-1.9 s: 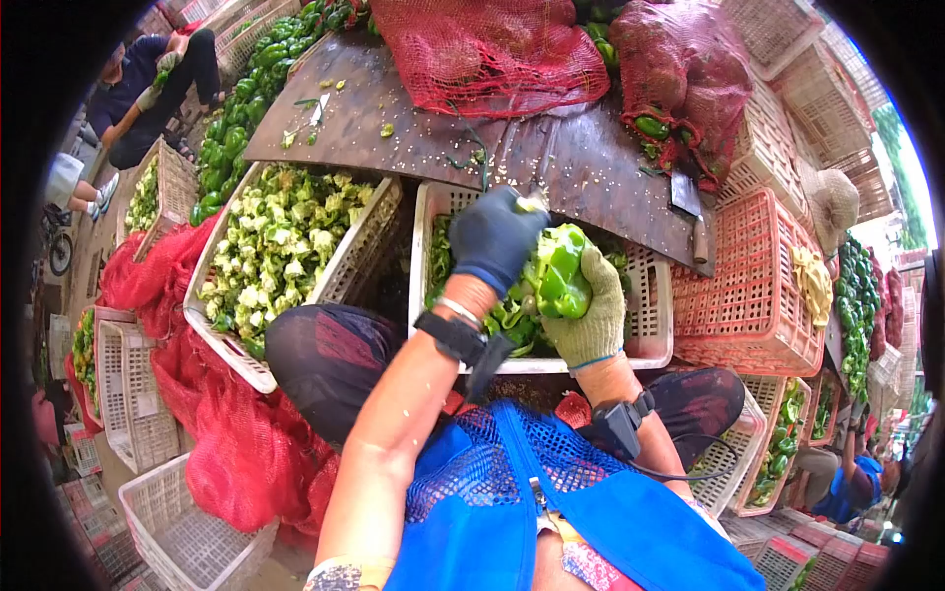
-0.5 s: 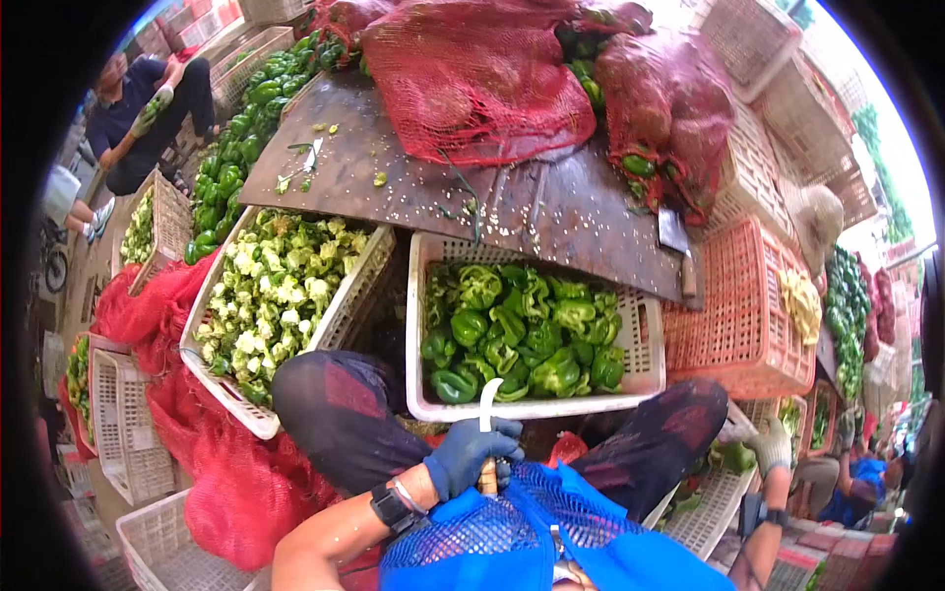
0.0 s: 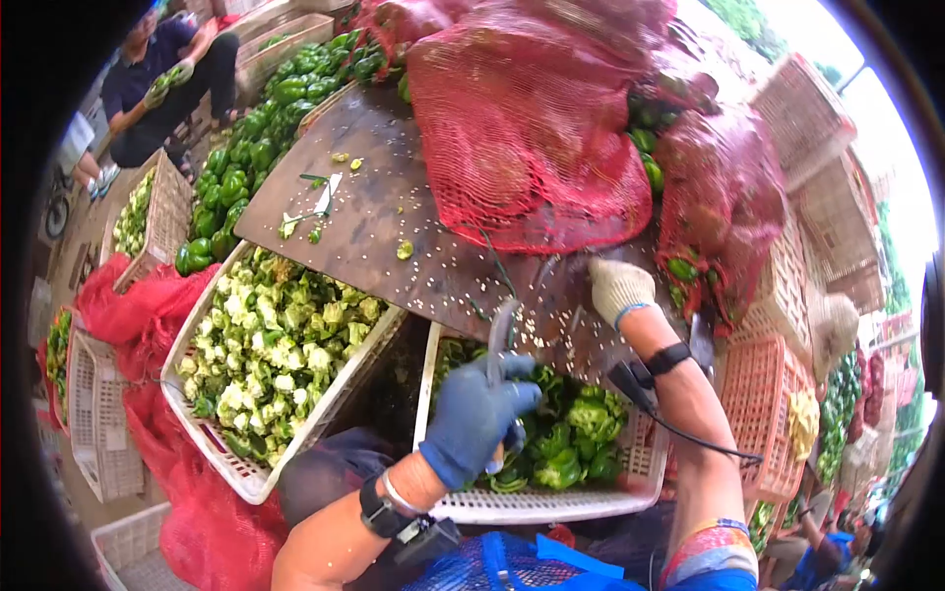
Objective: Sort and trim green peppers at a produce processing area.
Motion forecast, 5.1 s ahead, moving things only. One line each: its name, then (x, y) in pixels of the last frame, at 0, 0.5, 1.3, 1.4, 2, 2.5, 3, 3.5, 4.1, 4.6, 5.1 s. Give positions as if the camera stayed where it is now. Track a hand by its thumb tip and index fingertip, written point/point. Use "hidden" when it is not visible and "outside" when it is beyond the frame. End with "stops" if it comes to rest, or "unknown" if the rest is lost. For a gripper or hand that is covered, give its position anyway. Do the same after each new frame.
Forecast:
curved knife with wooden handle: (498, 369) (483, 322) (576, 383) (573, 368) (595, 363) (618, 370) (555, 461) (551, 427) (465, 394) (492, 375) (559, 403)
green bell pepper: hidden (484, 166) (609, 379) (601, 362) (618, 344) (637, 364) (593, 450) (574, 468) hidden hidden hidden
green bell pepper: hidden hidden hidden hidden hidden hidden hidden hidden (648, 336) (684, 273) (618, 393)
left hand: (534, 392)/(532, 372) (516, 348)/(510, 339) (572, 406)/(567, 399) (570, 392)/(565, 389) (592, 381)/(582, 383) (603, 395)/(592, 394) (549, 496)/(550, 495) (566, 457)/(556, 414) (497, 385)/(498, 381) (522, 381)/(526, 378) (589, 397)/(591, 388)
right hand: (597, 281)/(598, 274) (467, 179)/(490, 145) (618, 404)/(617, 332) (606, 382)/(616, 319) (607, 369)/(646, 313) (644, 371)/(667, 333) (641, 453)/(616, 433) (588, 481)/(596, 436) (619, 416)/(625, 405) (671, 289)/(703, 251) (619, 417)/(635, 347)

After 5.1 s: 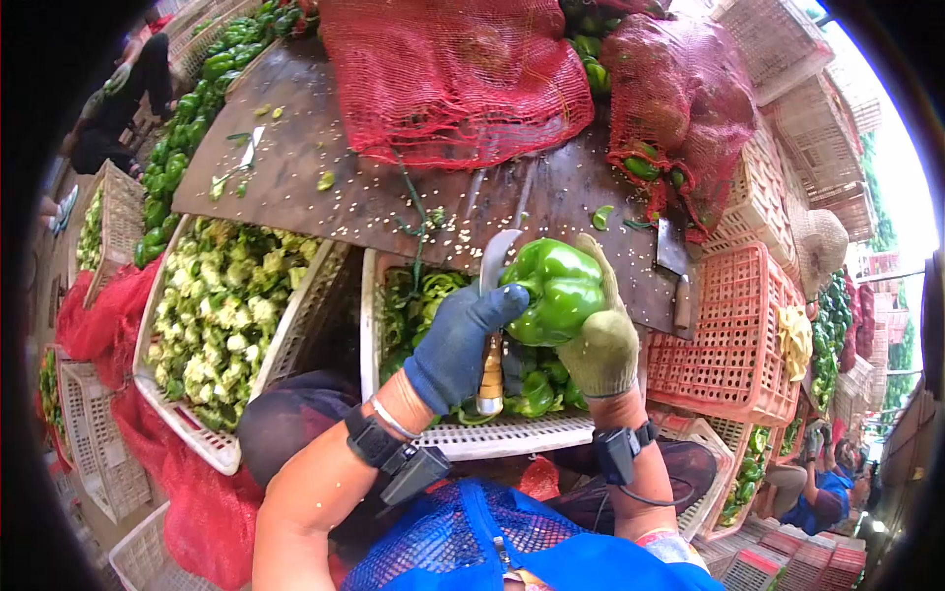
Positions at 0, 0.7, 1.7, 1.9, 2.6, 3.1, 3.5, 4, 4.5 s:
curved knife with wooden handle: (492, 313) (446, 374) (456, 360) (451, 360) (449, 341) (429, 323) (391, 280) (425, 266) (442, 279)
green bell pepper: (554, 291) (515, 403) (522, 350) (523, 350) (466, 381) (506, 256) hidden hidden hidden
left hand: (522, 301)/(532, 295) (480, 427)/(519, 361) (501, 354)/(509, 348) (486, 359)/(507, 359) (487, 390)/(490, 322) (456, 319)/(453, 285) (403, 262)/(418, 247) (447, 256)/(452, 250) (462, 277)/(467, 263)
right hand: (561, 322)/(579, 242) (560, 418)/(546, 306) (525, 351)/(578, 281) (542, 347)/(568, 289) (473, 397)/(492, 362) (525, 290)/(550, 197) (537, 166)/(546, 160) (481, 61)/(494, 44) (490, 112)/(521, 93)

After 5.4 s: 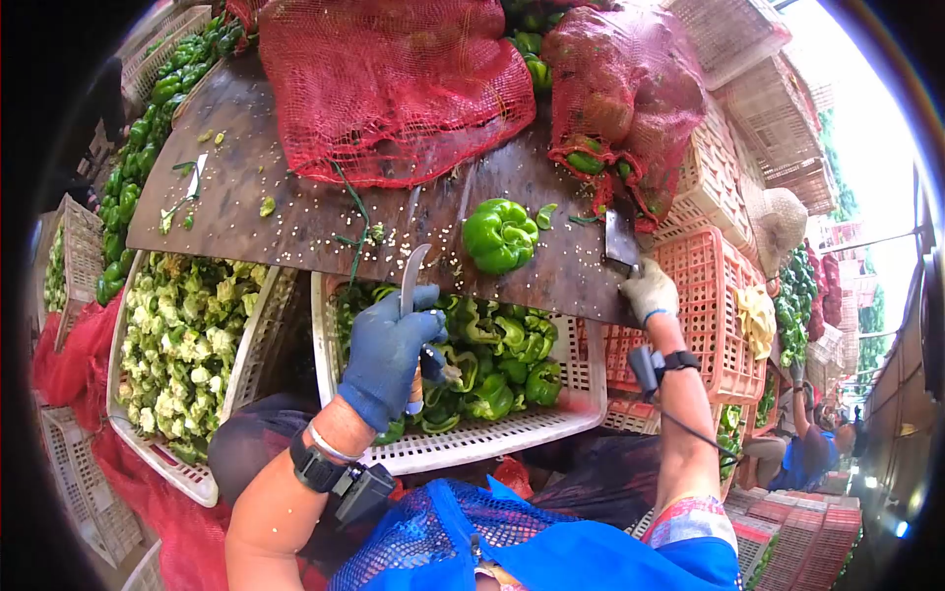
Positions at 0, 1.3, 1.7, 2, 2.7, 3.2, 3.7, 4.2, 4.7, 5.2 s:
curved knife with wooden handle: (409, 318) (413, 309) (441, 240) (406, 223) (428, 299) (417, 300) (407, 300) (398, 301) (399, 303) (383, 313)
green bell pepper: (499, 236) (499, 236) (446, 244) (482, 279) (332, 405) (393, 464) hidden hidden hidden hidden
green bell pepper half: hidden hidden hidden (449, 256) (393, 312) (393, 312) (432, 280) (422, 340) (410, 336) (401, 360)
cleaver with wooden handle: (625, 251) (603, 201) (592, 213) stops
left hand: (433, 315)/(435, 298) (438, 311)/(441, 292) (456, 260)/(419, 214) (420, 243)/(407, 224) (459, 345)/(461, 322) (334, 448)/(362, 383) (293, 321)/(287, 281) (413, 335)/(403, 286) (401, 325)/(393, 297) (391, 347)/(386, 310)
right hand: (626, 281)/(640, 270) (607, 237)/(604, 207) (468, 239)/(474, 206) (541, 255)/(509, 219) (461, 340)/(460, 255) (545, 337)/(471, 315) (438, 265)/(453, 222) (434, 293)/(414, 256) (416, 348)/(394, 317) (405, 382)/(385, 315)

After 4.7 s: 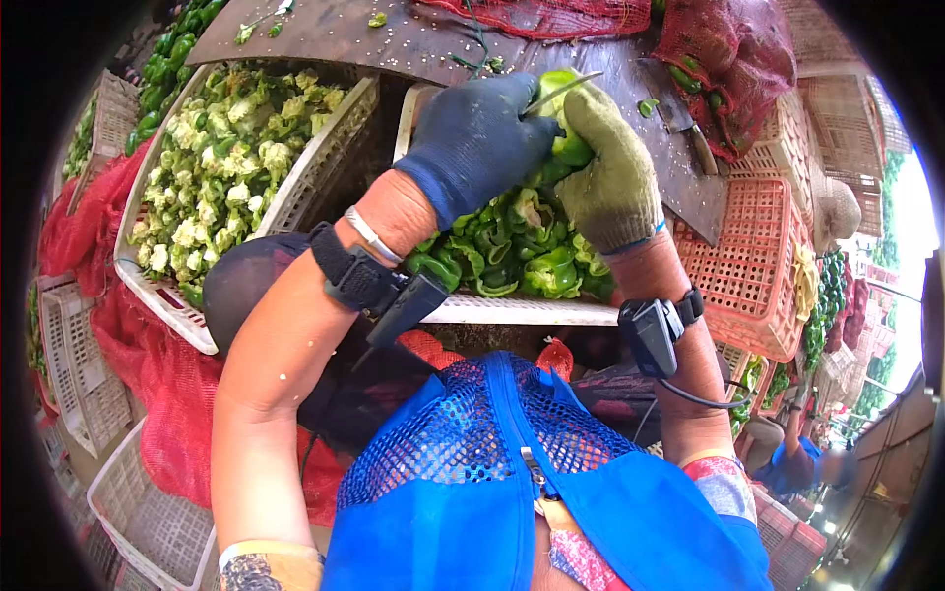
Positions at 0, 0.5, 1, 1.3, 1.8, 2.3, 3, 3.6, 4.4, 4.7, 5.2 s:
curved knife with wooden handle: (546, 98) (531, 99) (309, 80) (210, 109) (338, 61) (457, 145) (477, 194) (477, 47) (440, 29) (462, 86) (477, 70)
green bell pepper half: (563, 121) (560, 130) (565, 158) hidden hidden hidden hidden hidden hidden hidden hidden
red mesh sack of peppers: (539, 15) (539, 15) (539, 15) (539, 15) (539, 15) (539, 15) (539, 15) (539, 15) outside outside outside
left hand: (545, 117)/(538, 93) (532, 131)/(531, 101) (340, 54)/(358, 54) (227, 59)/(229, 54) (361, 70)/(361, 46) (500, 136)/(492, 118) (502, 107)/(515, 107) (506, 18)/(506, 33) outside/(468, 5) (487, 53)/(482, 65) (498, 51)/(478, 65)
right hand: (552, 146)/(541, 107) (561, 152)/(538, 97) (566, 160)/(568, 89) (522, 217)/(545, 211) (501, 239)/(512, 235) (530, 235)/(515, 221) unknown

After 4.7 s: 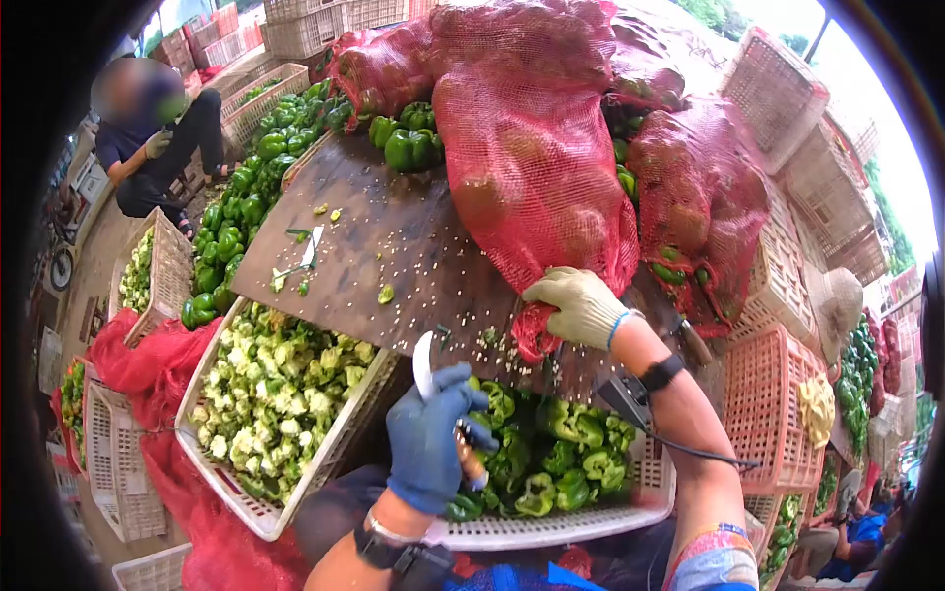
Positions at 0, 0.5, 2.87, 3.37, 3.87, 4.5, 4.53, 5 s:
curved knife with wooden handle: (446, 411) (468, 360) (492, 178) (307, 145) (334, 176) (406, 116) (406, 120) (396, 116)
red mesh sack of peppers: (534, 177) (522, 179) (543, 139) (540, 160) (548, 171) stops
left hand: (458, 388)/(464, 376) (482, 339)/(473, 340) (465, 136)/(470, 140) (347, 58)/(334, 94) (351, 152)/(364, 123) (424, 67)/(417, 65) (422, 68)/(415, 67) (414, 67)/(409, 74)
right hand: (550, 315)/(532, 297) (547, 273)/(529, 253) (641, 297)/(644, 311) (630, 301)/(627, 314) (631, 487)/(626, 488) (651, 415)/(641, 419) (656, 418)/(645, 424) (666, 461)/(658, 468)

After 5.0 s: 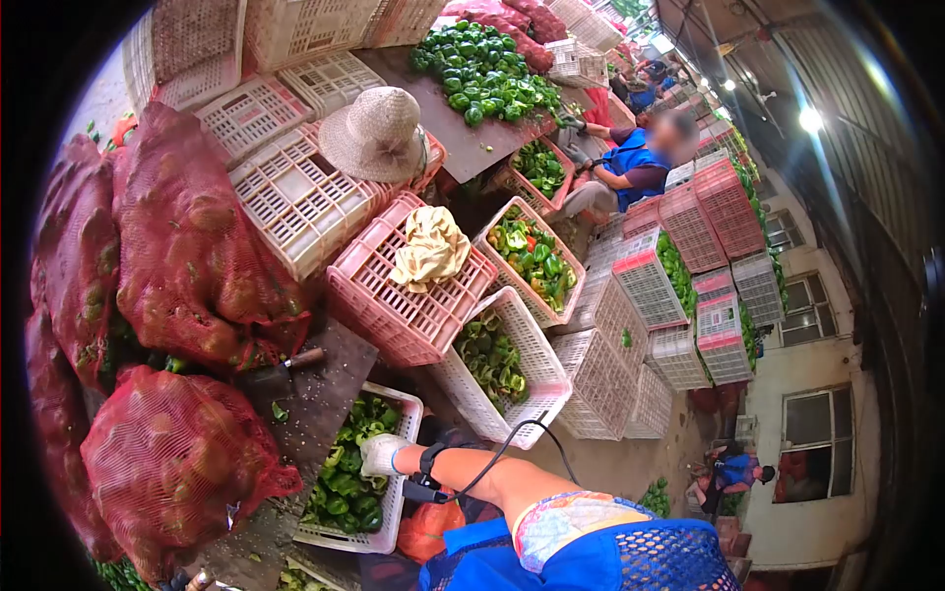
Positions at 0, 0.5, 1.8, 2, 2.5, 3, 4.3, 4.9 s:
curved knife with wooden handle: (195, 582) hidden outside outside outside outside hidden hidden
red mesh sack of peppers: (180, 465) (180, 465) (205, 489) (227, 491) (144, 520) (177, 525) hidden (90, 468)
left hand: (164, 575)/(160, 570) outside/(205, 587) outside outside outside outside unknown
right hand: (369, 473)/(373, 466) (345, 485)/(351, 478) (264, 465)/(258, 474) (298, 478)/(287, 478) (115, 551)/(103, 543) (226, 565)/(220, 556) unknown

